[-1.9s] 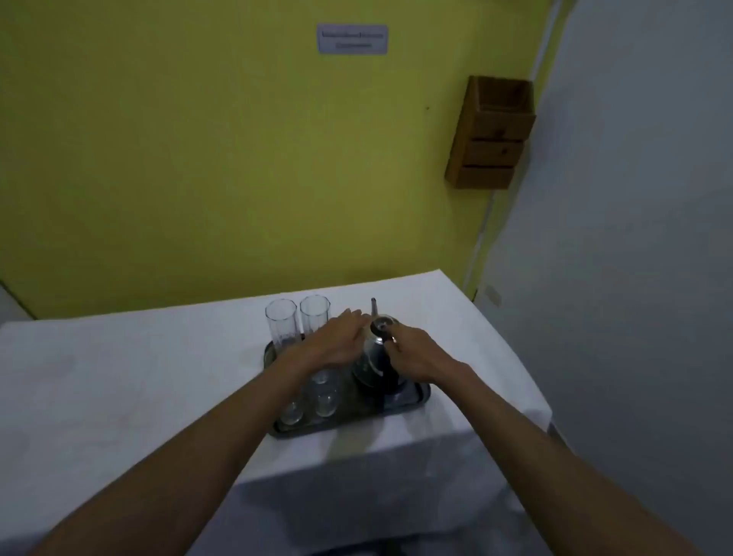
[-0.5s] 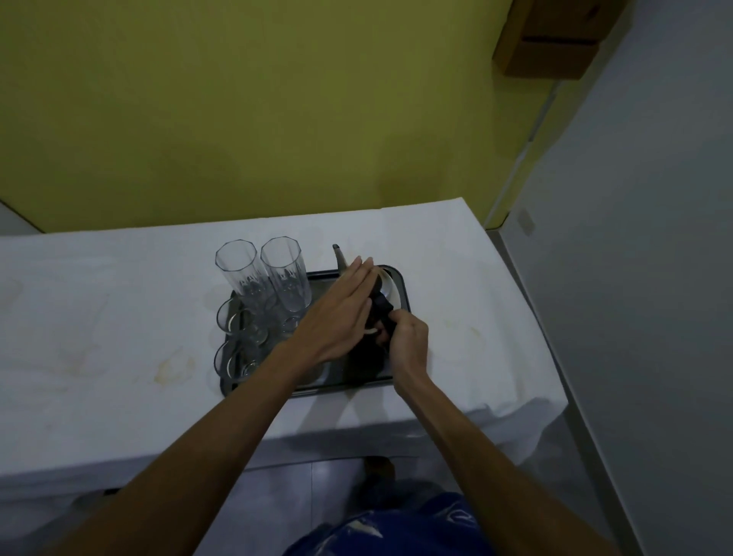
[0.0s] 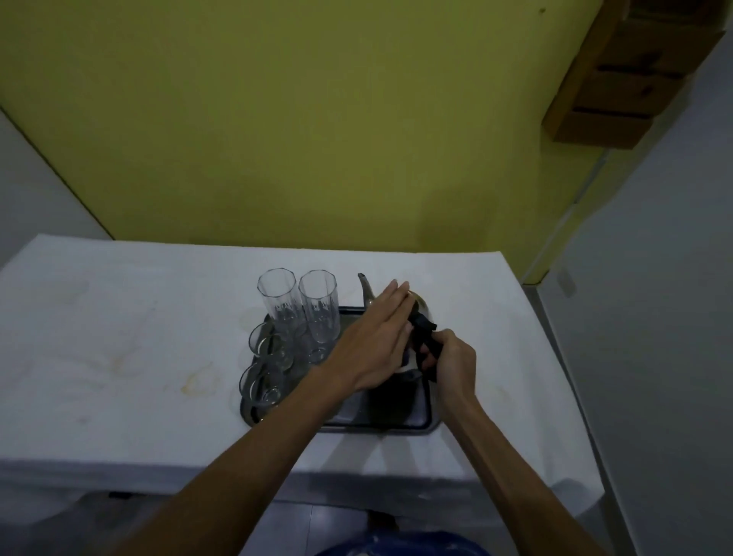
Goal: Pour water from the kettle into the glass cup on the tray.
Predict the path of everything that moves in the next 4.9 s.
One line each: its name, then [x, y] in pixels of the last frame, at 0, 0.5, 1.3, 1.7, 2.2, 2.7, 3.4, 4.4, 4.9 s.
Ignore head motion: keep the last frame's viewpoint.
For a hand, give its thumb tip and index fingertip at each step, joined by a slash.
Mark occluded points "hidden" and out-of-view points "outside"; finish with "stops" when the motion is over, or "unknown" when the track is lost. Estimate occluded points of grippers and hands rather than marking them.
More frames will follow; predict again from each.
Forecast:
steel kettle with black handle: [397, 342] [401, 321] [405, 319] [405, 317] [408, 317] [415, 316] [414, 316] [406, 309] [404, 319]
left hand: [408, 321]/[410, 289] [400, 288]/[395, 253] [383, 282]/[378, 252] [377, 282]/[373, 250] [378, 279]/[375, 248] [384, 278]/[377, 247] [384, 276]/[375, 246] [379, 270]/[369, 241] [391, 276]/[385, 245]
right hand: [434, 341]/[423, 348] [437, 297]/[431, 312] [426, 283]/[424, 293] [419, 278]/[415, 290] [419, 276]/[413, 290] [422, 271]/[416, 286] [420, 270]/[414, 284] [414, 267]/[411, 284] [426, 282]/[423, 299]

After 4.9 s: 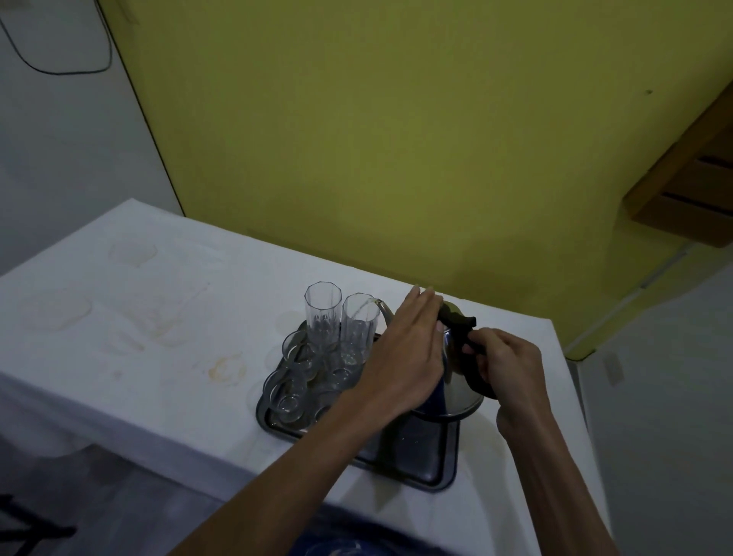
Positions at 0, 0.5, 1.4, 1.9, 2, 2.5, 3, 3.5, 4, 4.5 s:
steel kettle with black handle: [443, 367] [399, 339] [389, 340] [386, 341] [387, 341] [388, 345] [396, 342] [401, 344] [398, 346] [387, 351]
left hand: [440, 320]/[440, 288] [389, 284]/[392, 256] [369, 277]/[372, 267] [362, 280]/[372, 276] [364, 280]/[373, 275] [367, 282]/[374, 277] [374, 280]/[383, 278] [377, 283]/[380, 266] [375, 286]/[380, 270] [387, 294]/[390, 269]
right hand: [473, 335]/[467, 352] [427, 295]/[418, 311] [393, 278]/[395, 302] [387, 282]/[390, 306] [388, 283]/[391, 305] [390, 285]/[391, 308] [400, 283]/[398, 305] [403, 285]/[402, 304] [402, 289]/[402, 311] [421, 320]/[411, 335]

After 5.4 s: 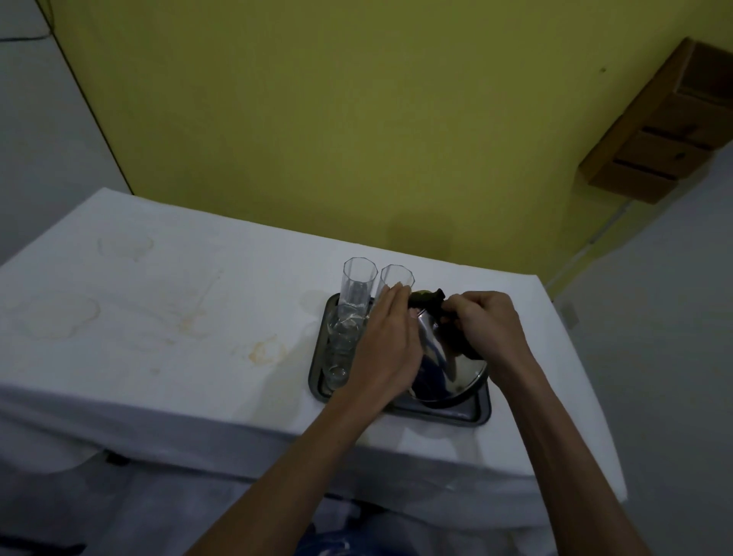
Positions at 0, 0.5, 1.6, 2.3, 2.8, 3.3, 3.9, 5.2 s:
steel kettle with black handle: [442, 355] [438, 357] [452, 345] [454, 349] [483, 361] [483, 361] [479, 360] [478, 357]
left hand: [414, 308]/[405, 280] [405, 311]/[400, 284] [417, 301]/[407, 278] [434, 303]/[424, 277] [459, 313]/[449, 287] [452, 316]/[442, 294] stops
right hand: [447, 302]/[443, 321] [440, 304]/[436, 322] [448, 294]/[448, 314] [465, 306]/[465, 327] [492, 315]/[488, 332] [481, 310]/[480, 328] [476, 310]/[475, 329] [473, 304]/[474, 324]

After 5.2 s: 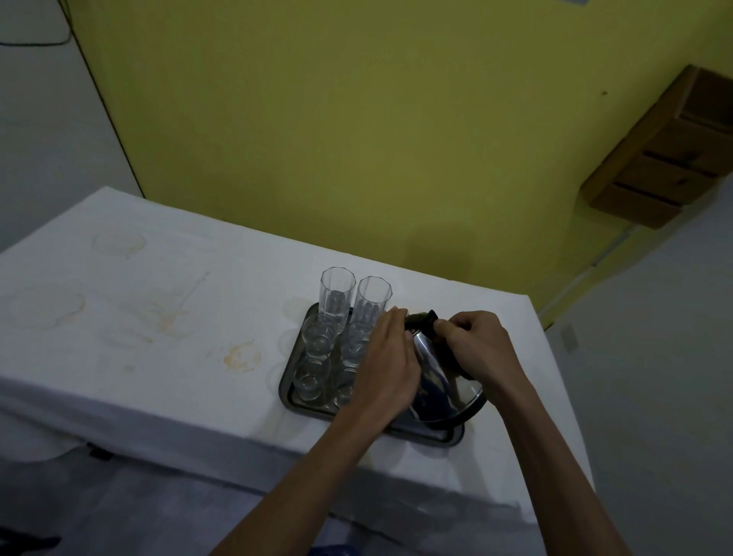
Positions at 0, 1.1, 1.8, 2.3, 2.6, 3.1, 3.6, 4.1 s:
steel kettle with black handle: [440, 375] [436, 386] [410, 390] [402, 388] [402, 389] [403, 392] [408, 401] [446, 403]
left hand: [410, 328]/[407, 307] [412, 346]/[399, 311] [366, 359]/[357, 327] [352, 354]/[348, 325] [350, 358]/[347, 326] [351, 360]/[346, 328] [370, 358]/[357, 323] [418, 362]/[402, 326]
right hand: [439, 320]/[440, 341] [443, 339]/[440, 359] [392, 334]/[398, 359] [381, 332]/[388, 355] [377, 330]/[386, 354] [377, 331]/[386, 355] [401, 341]/[405, 369] [446, 347]/[446, 373]

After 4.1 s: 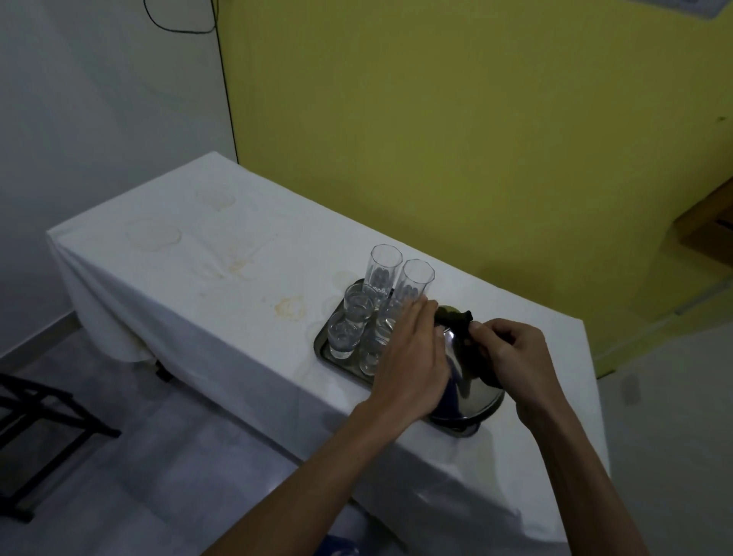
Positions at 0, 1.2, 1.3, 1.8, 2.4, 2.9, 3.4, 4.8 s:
steel kettle with black handle: [459, 371] [453, 355] [454, 354] [448, 353] [448, 354] [446, 351] [441, 348] [477, 371]
left hand: [440, 325]/[433, 294] [405, 324]/[410, 301] [403, 320]/[411, 299] [391, 311]/[403, 294] [388, 314]/[400, 296] [388, 312]/[398, 295] [385, 310]/[396, 292] [464, 316]/[472, 304]
right hand: [471, 322]/[466, 345] [441, 302]/[456, 319] [439, 301]/[453, 318] [426, 293]/[441, 311] [420, 295]/[433, 309] [420, 295]/[436, 309] [413, 291]/[428, 304] [501, 330]/[498, 354]

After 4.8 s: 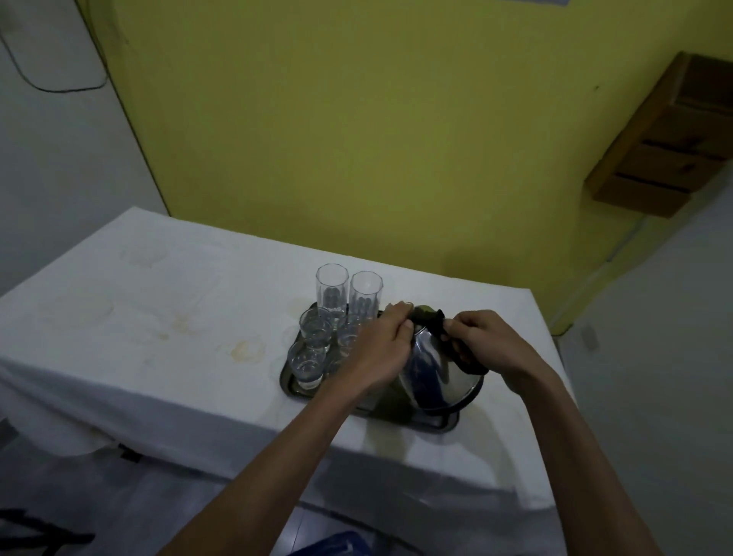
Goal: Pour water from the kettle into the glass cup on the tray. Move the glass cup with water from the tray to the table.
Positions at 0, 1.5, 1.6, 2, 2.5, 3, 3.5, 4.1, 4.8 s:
steel kettle with black handle: [438, 365] [420, 353] stops
short clear glass cup: [307, 368] [307, 368] [307, 368] [307, 368] [305, 358] [275, 349] [131, 336] [50, 297] [61, 291]
short clear glass cup: [340, 373] [340, 373] [340, 373] [340, 373] [335, 365] [315, 357] [190, 316] [120, 256] [121, 235]
left hand: [408, 318]/[414, 304] [406, 328]/[423, 304] [393, 322]/[406, 298] [306, 341]/[317, 326] [324, 367]/[303, 348] [288, 366]/[273, 333] [146, 347]/[124, 319] [63, 301]/[33, 284] [65, 289]/[40, 271]
right hand: [446, 322]/[448, 345] [432, 376]/[426, 373] [438, 369]/[434, 365] [344, 381]/[347, 345] [319, 383]/[341, 342] [287, 368]/[321, 336] [163, 333]/[187, 295] [104, 268]/[122, 238] [109, 245]/[124, 220]

